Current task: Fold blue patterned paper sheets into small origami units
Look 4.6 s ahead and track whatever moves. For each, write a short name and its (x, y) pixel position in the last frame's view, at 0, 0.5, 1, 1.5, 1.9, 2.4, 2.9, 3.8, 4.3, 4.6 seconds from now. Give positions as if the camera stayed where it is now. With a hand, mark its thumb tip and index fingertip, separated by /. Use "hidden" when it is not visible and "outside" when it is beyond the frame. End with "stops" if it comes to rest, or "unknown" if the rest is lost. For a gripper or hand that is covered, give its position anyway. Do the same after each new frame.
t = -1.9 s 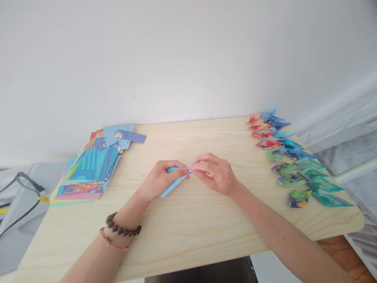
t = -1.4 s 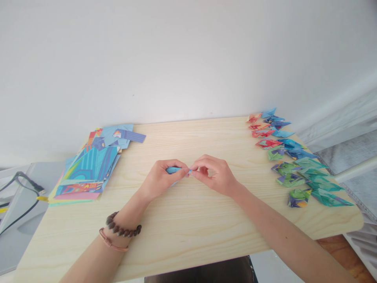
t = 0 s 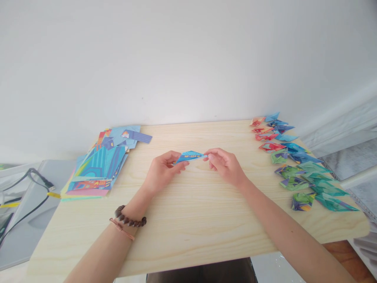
left hand: (188, 164)/(185, 161) (182, 158)/(172, 156) (181, 158)/(179, 155) (181, 159)/(180, 160) (181, 160)/(177, 155) (181, 157)/(180, 155) (179, 159)/(178, 154) (178, 158)/(178, 158) (179, 156)/(178, 157) (179, 156)/(177, 152)
right hand: (209, 158)/(205, 155) (203, 165)/(201, 162) (205, 163)/(203, 161) (208, 162)/(202, 160) (207, 163)/(203, 161) (206, 162)/(203, 160) (201, 167)/(199, 157) (207, 162)/(204, 157) (208, 158)/(208, 151) (211, 154)/(210, 155)

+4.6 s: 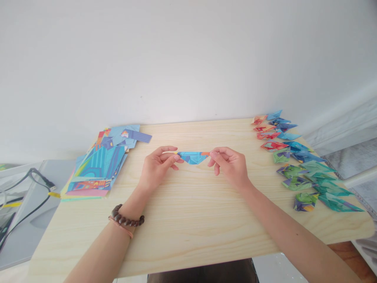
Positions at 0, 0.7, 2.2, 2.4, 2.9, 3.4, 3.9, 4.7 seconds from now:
blue patterned origami paper: (193, 157) (194, 157) (193, 159) (193, 159) (195, 161) (192, 162) (191, 165) (194, 168)
left hand: (179, 156)/(177, 151) (180, 156)/(179, 155) (179, 156)/(179, 159) (179, 156)/(178, 158) (185, 163)/(185, 160) (188, 169)/(192, 160) (192, 173)/(194, 158) (195, 180)/(196, 167)
right hand: (212, 153)/(210, 155) (213, 150)/(211, 152) (212, 153)/(210, 156) (211, 154)/(210, 156) (207, 161)/(207, 162) (204, 167)/(203, 164) (204, 167)/(203, 164) (202, 168)/(203, 159)

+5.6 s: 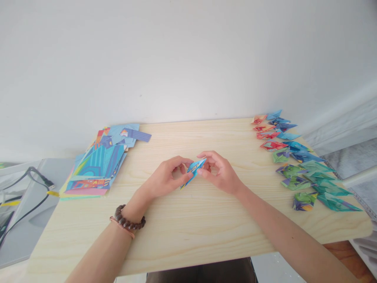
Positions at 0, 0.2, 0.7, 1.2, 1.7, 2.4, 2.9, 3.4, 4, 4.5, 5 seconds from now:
blue patterned origami paper: (194, 169) (195, 168) (194, 164) (195, 163) (192, 165) (191, 168) (191, 168) (192, 173) (191, 174) stops
left hand: (191, 174)/(195, 165) (188, 177)/(196, 165) (189, 170)/(189, 172) (187, 167)/(188, 169) (184, 168)/(193, 153) (186, 168)/(191, 161) (191, 168)/(192, 155) (189, 174)/(195, 161) (188, 178)/(195, 163) (189, 178)/(192, 165) (183, 179)/(191, 167)
right hand: (199, 172)/(199, 159) (197, 173)/(197, 160) (199, 166)/(202, 156) (200, 165)/(202, 171) (199, 171)/(202, 174) (199, 171)/(200, 174) (202, 167)/(194, 162) (202, 170)/(192, 165) (203, 172)/(194, 168) (196, 174)/(195, 172) (202, 174)/(192, 171)

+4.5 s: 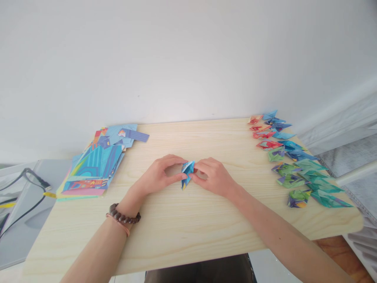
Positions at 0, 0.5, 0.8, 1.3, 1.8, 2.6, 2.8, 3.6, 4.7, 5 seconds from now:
left hand: (186, 177)/(190, 164) (180, 178)/(189, 167) (181, 179)/(189, 167) (181, 171)/(186, 165) (183, 173)/(184, 158) (180, 171)/(182, 167) (181, 173)/(181, 169) (178, 173)/(180, 172) (179, 175)/(182, 178) (174, 173)/(183, 176)
right hand: (194, 173)/(193, 172) (199, 174)/(189, 171) (201, 176)/(189, 171) (192, 176)/(186, 168) (191, 170)/(188, 165) (188, 174)/(187, 169) (187, 175)/(188, 169) (188, 177)/(188, 169) (188, 179)/(190, 175) (194, 172)/(188, 173)

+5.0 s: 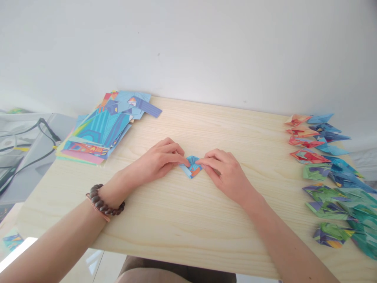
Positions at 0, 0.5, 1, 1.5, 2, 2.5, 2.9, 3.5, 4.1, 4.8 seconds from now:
left hand: (181, 161)/(191, 166) (182, 161)/(189, 164) (193, 174)/(189, 163) (193, 175)/(190, 159) (179, 157)/(188, 161) (179, 158)/(189, 159) (179, 157)/(189, 157) (178, 156)/(189, 158) (181, 156)/(189, 157) (182, 155)/(189, 156)
right hand: (204, 165)/(197, 164) (205, 164)/(198, 164) (198, 168)/(199, 164) (201, 163)/(200, 166) (202, 163)/(200, 164) (202, 163)/(198, 161) (202, 163)/(197, 160) (203, 163)/(194, 158) (204, 165)/(194, 157) (204, 166)/(193, 162)

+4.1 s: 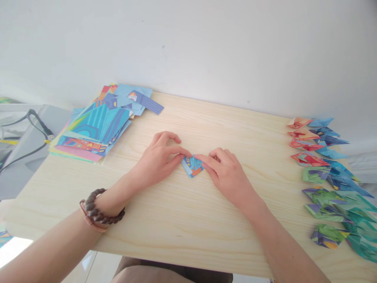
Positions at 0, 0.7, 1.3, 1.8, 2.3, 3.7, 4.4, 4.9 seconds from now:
blue patterned origami paper: (192, 166) (192, 166) (193, 165) (192, 165) (191, 164) (194, 165) (204, 160) (205, 160)
left hand: (183, 155)/(191, 157) (185, 154)/(191, 156) (185, 154)/(188, 151) (196, 171)/(185, 160) (194, 175)/(186, 160) (193, 173)/(191, 159) (205, 168)/(203, 155) (201, 171)/(200, 155)
right hand: (206, 165)/(196, 157) (206, 166)/(195, 162) (207, 166)/(194, 159) (205, 165)/(195, 157) (203, 166)/(196, 158) (209, 169)/(202, 164) (216, 163)/(211, 159) (215, 166)/(210, 158)

